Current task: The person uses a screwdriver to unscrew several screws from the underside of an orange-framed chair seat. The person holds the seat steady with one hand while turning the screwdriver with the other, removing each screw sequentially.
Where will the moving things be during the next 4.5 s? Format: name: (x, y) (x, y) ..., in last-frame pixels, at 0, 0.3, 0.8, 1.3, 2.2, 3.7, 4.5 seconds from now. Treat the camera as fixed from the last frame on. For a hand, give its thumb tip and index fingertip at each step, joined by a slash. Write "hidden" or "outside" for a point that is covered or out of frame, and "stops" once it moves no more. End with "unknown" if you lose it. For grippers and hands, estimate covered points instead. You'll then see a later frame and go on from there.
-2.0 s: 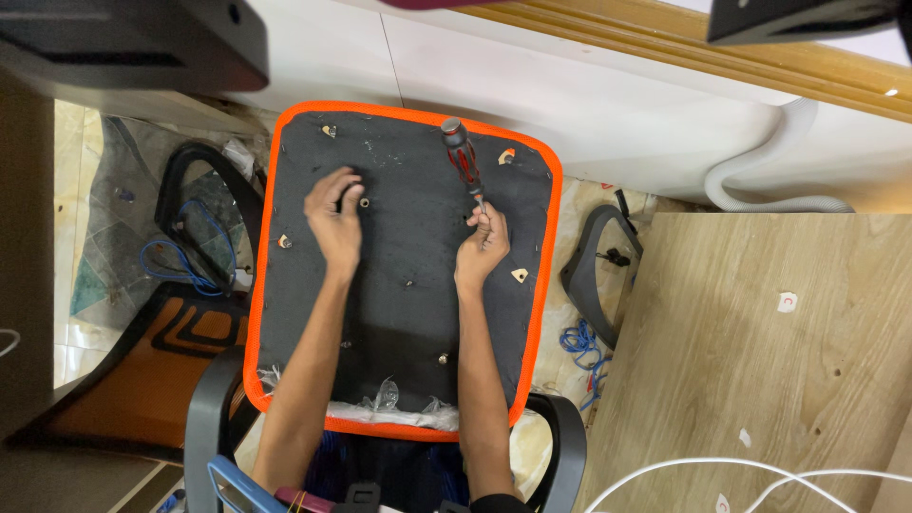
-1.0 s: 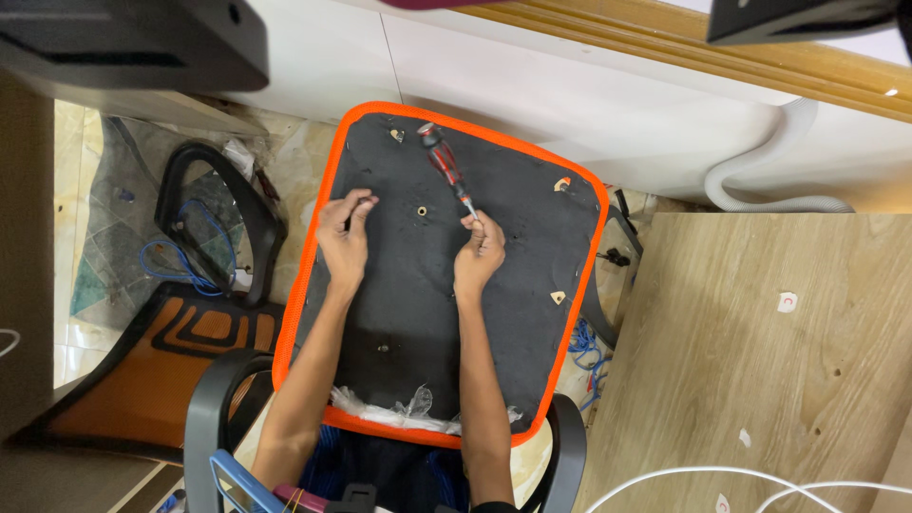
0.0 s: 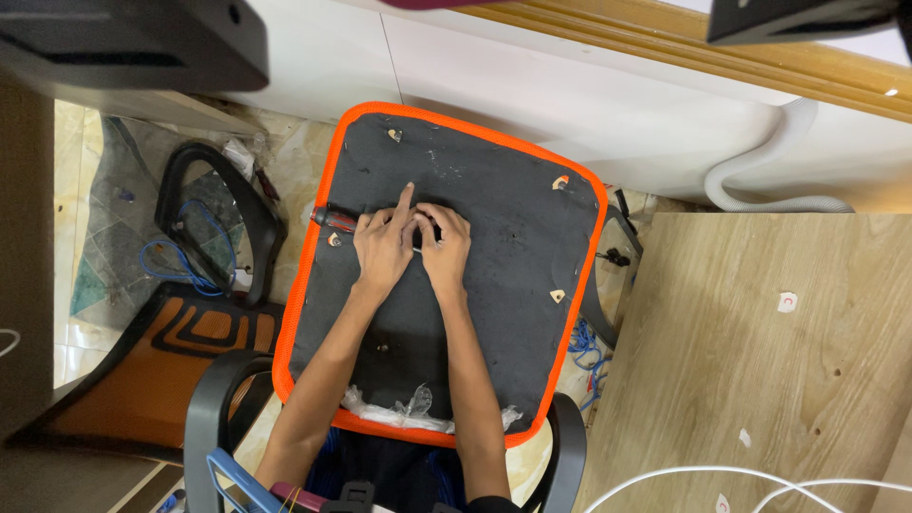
red and black screwdriver: (349, 224) (348, 225) (349, 225) (348, 224) (346, 224) (339, 216) (426, 185)
left hand: (411, 221)/(409, 186) (402, 212)/(404, 193) (405, 218)/(412, 200) (401, 217)/(407, 199) (399, 213)/(405, 193) (394, 201)/(395, 190) (384, 202)/(384, 193)
right hand: (419, 216)/(420, 205) (422, 212)/(424, 201) (415, 210)/(425, 206) (415, 215)/(423, 201) (414, 210)/(419, 205) (400, 246)/(401, 240) (429, 220)/(419, 221)

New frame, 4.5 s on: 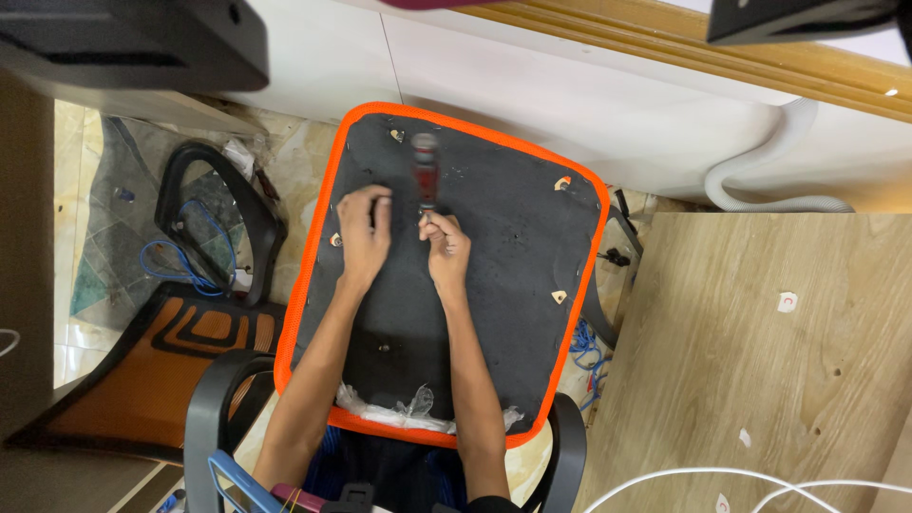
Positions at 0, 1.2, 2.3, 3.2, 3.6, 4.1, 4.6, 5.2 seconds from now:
red and black screwdriver: (426, 185) (446, 201) (403, 183) (417, 191) (412, 184) (419, 193) (416, 188) (427, 195)
left hand: (384, 202)/(385, 193) (422, 219)/(421, 200) (416, 210)/(420, 206) stops
right hand: (429, 220)/(419, 221) (433, 206)/(426, 203) (411, 202)/(417, 198) (420, 202)/(418, 198) stops

